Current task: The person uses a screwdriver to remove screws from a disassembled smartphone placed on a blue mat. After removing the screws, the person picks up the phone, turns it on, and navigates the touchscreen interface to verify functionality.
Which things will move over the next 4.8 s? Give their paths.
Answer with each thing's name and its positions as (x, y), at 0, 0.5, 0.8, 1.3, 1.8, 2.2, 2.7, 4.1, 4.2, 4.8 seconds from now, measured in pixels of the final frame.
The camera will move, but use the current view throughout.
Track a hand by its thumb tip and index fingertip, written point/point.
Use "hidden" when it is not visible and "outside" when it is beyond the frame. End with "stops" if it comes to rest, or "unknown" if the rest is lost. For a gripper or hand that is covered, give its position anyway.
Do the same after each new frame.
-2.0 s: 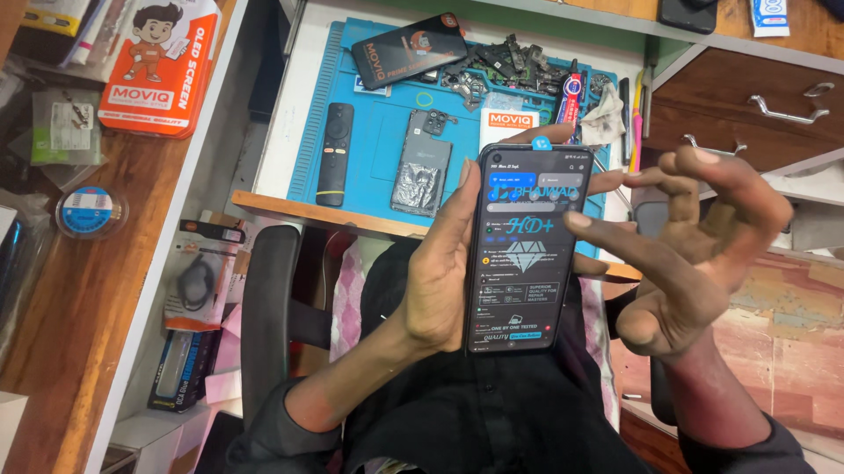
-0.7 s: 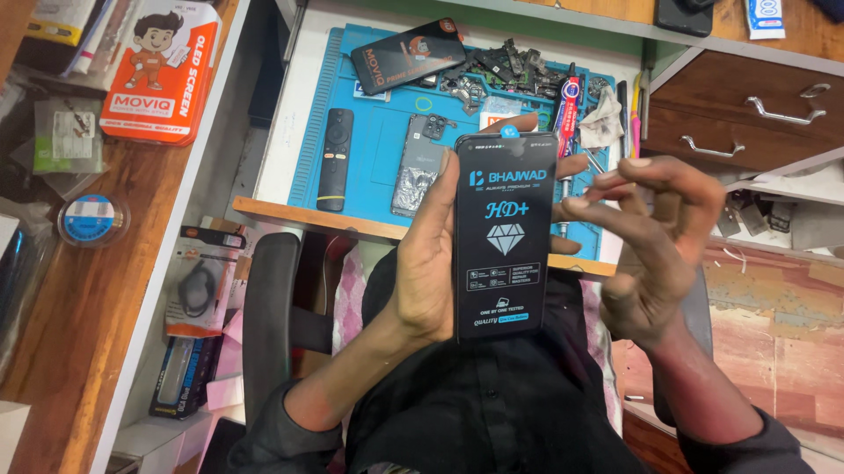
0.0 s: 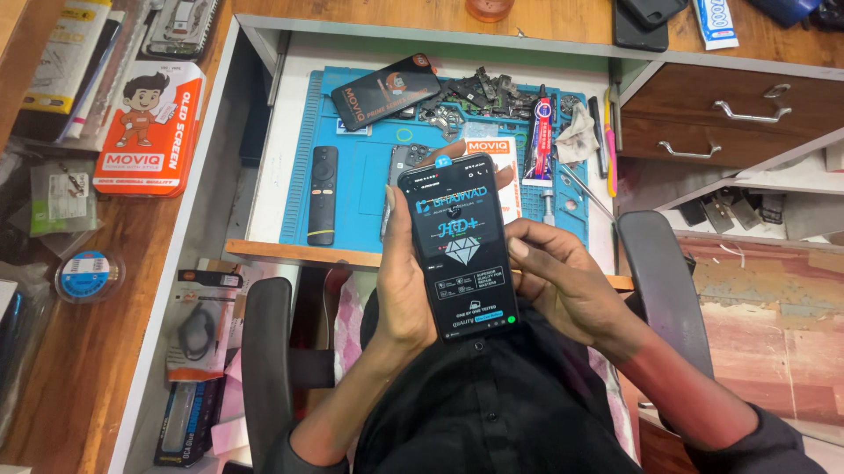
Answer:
black smartphone with printed screen film: (459, 248) (456, 244) (457, 247) (459, 249) (456, 249) (459, 248) (460, 251) (463, 269) stops
left hand: (381, 188)/(461, 152) (376, 187)/(451, 146) (375, 184)/(462, 152) (380, 192)/(463, 152) (372, 186)/(457, 152) (374, 190)/(460, 157) (373, 190)/(460, 158) (475, 232)/(460, 174) (476, 233)/(466, 177) (474, 232)/(468, 178)
right hand: (519, 245)/(499, 254) (494, 287)/(463, 236) (513, 269)/(476, 237) (483, 323)/(466, 249) (480, 344)/(462, 244) (494, 288)/(471, 239) (536, 250)/(488, 243) (517, 260)/(495, 248) stops

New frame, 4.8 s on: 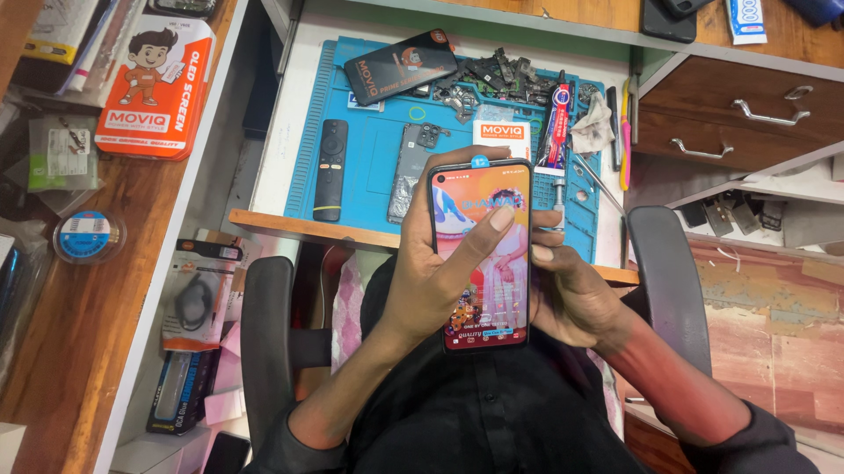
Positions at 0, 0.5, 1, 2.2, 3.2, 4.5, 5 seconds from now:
black smartphone with printed screen film: (481, 255) (480, 256) (481, 256) (480, 251) (483, 255) (491, 278) (499, 290)
left hand: (502, 216)/(498, 158) (506, 216)/(496, 158) (504, 219)/(491, 160) (465, 179)/(496, 157) (423, 172)/(500, 156) (490, 239)/(514, 202) (505, 269)/(518, 229)
right hand: (538, 249)/(513, 237) (534, 244)/(500, 233) (533, 246)/(505, 233) (506, 258)/(478, 244) (543, 240)/(489, 240) (555, 298)/(496, 275) (564, 311)/(499, 282)

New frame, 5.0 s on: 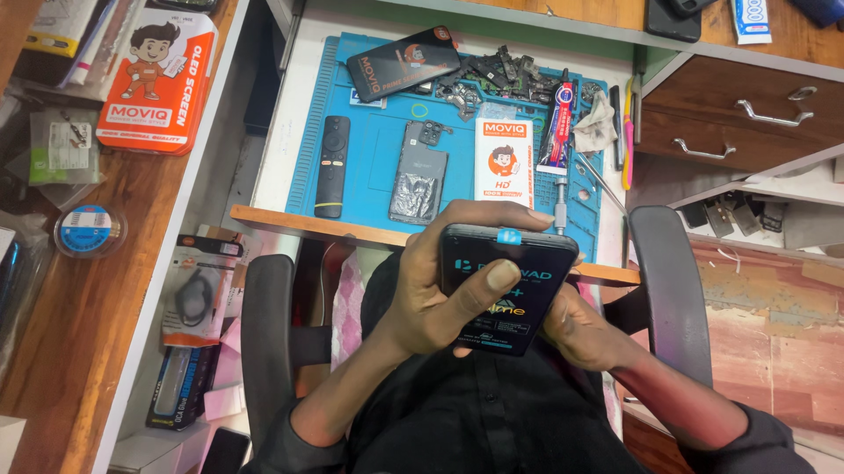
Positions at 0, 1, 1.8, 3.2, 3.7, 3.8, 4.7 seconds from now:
black smartphone with printed screen film: (501, 290) (539, 294) (536, 266) (530, 214) (537, 224) (539, 227) (539, 237)
left hand: (508, 269)/(521, 229) (486, 245)/(527, 173) (493, 222)/(500, 134) (549, 317)/(556, 272) (552, 312)/(548, 269) (556, 314)/(545, 269) (558, 312)/(537, 276)
right hand: (566, 311)/(500, 281) (573, 252)/(507, 279) (558, 234)/(510, 244) (591, 196)/(517, 193) (595, 192)/(503, 185) (595, 193)/(502, 190) (588, 213)/(519, 218)

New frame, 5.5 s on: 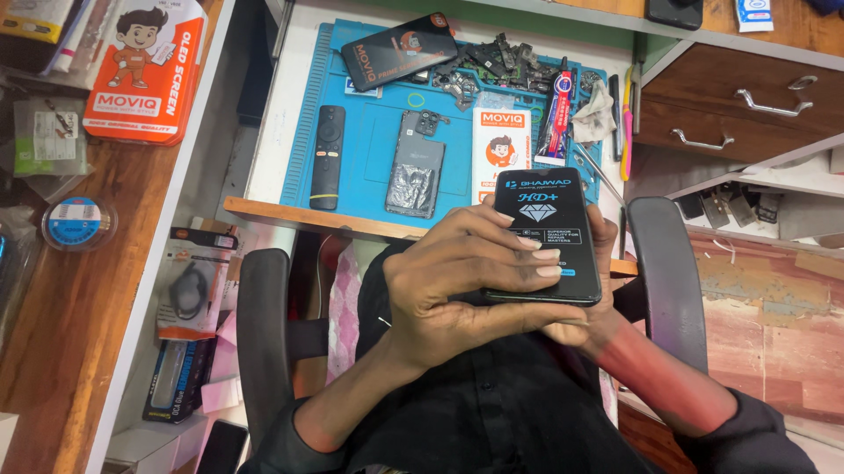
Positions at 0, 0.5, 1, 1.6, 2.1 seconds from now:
left hand: (561, 316)/(539, 279) (564, 319)/(539, 281) (556, 305)/(535, 260) (544, 303)/(526, 265) (542, 296)/(512, 237)

